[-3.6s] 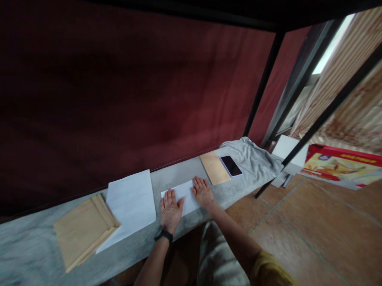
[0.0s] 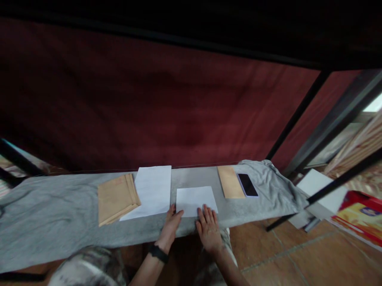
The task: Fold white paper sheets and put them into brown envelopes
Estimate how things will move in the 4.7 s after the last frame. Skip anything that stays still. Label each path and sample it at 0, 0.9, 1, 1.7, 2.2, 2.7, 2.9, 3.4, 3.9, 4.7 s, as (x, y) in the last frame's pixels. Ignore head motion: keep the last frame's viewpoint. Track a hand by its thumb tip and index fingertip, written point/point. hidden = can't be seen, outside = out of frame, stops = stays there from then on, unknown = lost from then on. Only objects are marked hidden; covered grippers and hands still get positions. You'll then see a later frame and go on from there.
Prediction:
right hand: (197, 223)/(199, 210) (213, 210)/(215, 209) (217, 213)/(219, 211) (199, 199)/(197, 191) (200, 199)/(199, 190) (207, 198)/(211, 189) (207, 198)/(211, 189) (199, 199)/(198, 191) (205, 197)/(206, 188) (208, 205)/(210, 194)

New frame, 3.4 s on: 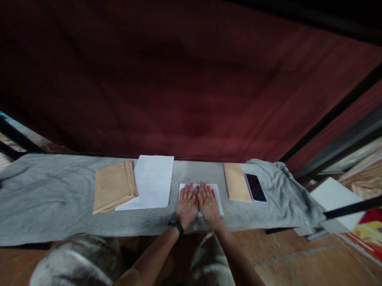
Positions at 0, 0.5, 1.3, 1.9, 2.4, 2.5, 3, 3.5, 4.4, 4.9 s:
left hand: (196, 200)/(198, 188) (195, 199)/(193, 187) (203, 227)/(202, 210) (199, 237)/(199, 218) (196, 238)/(197, 219) (196, 239)/(197, 219) (195, 226)/(192, 209) (202, 201)/(199, 189) (196, 199)/(198, 188) (197, 199)/(198, 188)
right hand: (201, 197)/(200, 188) (207, 196)/(210, 187) (210, 206)/(213, 193) (207, 226)/(209, 209) (213, 229)/(216, 211) (213, 229)/(217, 211) (215, 227)/(218, 211) (214, 226)/(218, 211) (203, 194)/(204, 185) (213, 199)/(218, 191)

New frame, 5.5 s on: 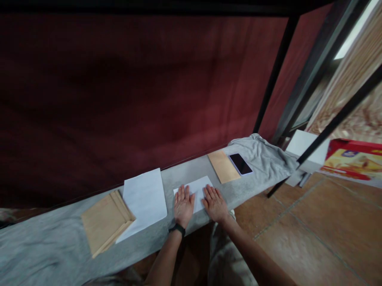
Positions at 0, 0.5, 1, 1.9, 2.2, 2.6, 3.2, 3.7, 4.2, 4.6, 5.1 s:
left hand: (193, 196)/(188, 188) (186, 197)/(178, 191) (204, 214)/(199, 199) (202, 195)/(199, 186) (200, 192)/(198, 183) (202, 205)/(204, 194) (208, 224)/(205, 208) (206, 224)/(205, 208) (206, 225)/(203, 208) (196, 228)/(192, 211) (196, 230)/(191, 212)
right hand: (204, 200)/(204, 190) (203, 200)/(204, 189) (204, 200)/(204, 189) (204, 200)/(204, 189) (205, 200)/(204, 189) (206, 200)/(204, 189) (206, 200)/(205, 190) (206, 200)/(204, 190) (207, 201)/(205, 191) (208, 208)/(209, 196) (199, 206)/(197, 195)

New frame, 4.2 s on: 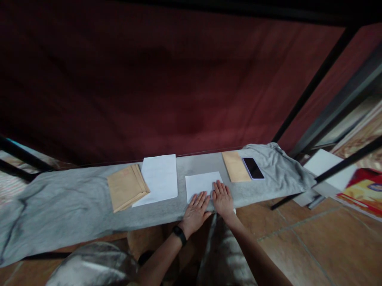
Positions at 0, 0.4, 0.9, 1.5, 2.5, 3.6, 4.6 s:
left hand: (211, 213)/(210, 198) (201, 213)/(200, 197) (200, 215)/(199, 198) (201, 216)/(199, 198) (197, 200)/(195, 186) (188, 204)/(196, 198) (196, 197)/(196, 191)
right hand: (215, 193)/(214, 183) (215, 199)/(217, 190) (207, 195)/(207, 185) (207, 196)/(207, 186) (202, 183)/(203, 175) (210, 201)/(210, 191) (213, 189)/(214, 189)

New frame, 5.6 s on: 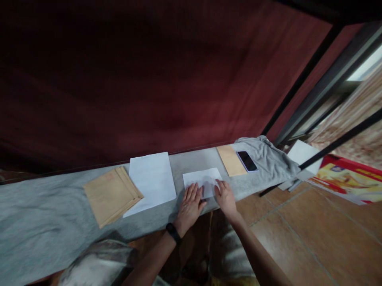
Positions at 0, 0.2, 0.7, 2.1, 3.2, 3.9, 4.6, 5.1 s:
left hand: (204, 203)/(203, 190) (206, 206)/(204, 190) (208, 207)/(204, 190) (200, 184)/(197, 174) (199, 184)/(196, 175) (199, 184)/(196, 174) (194, 191)/(192, 180) (210, 199)/(205, 186)
right hand: (216, 188)/(215, 181) (202, 188)/(201, 180) (210, 185)/(211, 175) (207, 182)/(208, 174) (214, 180)/(217, 172) (209, 192)/(212, 182) (218, 192)/(220, 182) (218, 193)/(221, 182)

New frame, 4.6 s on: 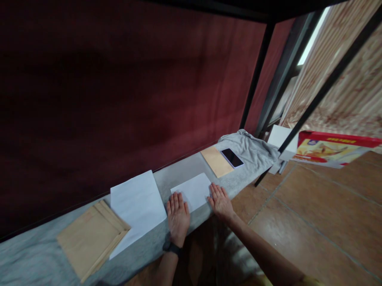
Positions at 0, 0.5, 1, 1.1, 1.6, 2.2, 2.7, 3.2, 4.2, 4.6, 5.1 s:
left hand: (185, 204)/(181, 193) (203, 208)/(196, 195) (201, 210)/(192, 197) (200, 211)/(191, 197) (199, 208)/(192, 197) (191, 195)/(189, 186) (185, 194)/(181, 185) (183, 194)/(175, 187) (193, 205)/(190, 193) (194, 204)/(190, 193) (194, 203)/(186, 194)
right hand: (210, 198)/(210, 186) (210, 198)/(211, 186) (200, 197)/(198, 187) (198, 199)/(194, 190) (202, 195)/(201, 185) (195, 191)/(192, 185) (196, 186)/(197, 178) (198, 186)/(201, 176) (195, 197)/(192, 187) (199, 198)/(198, 188) (208, 197)/(209, 185)

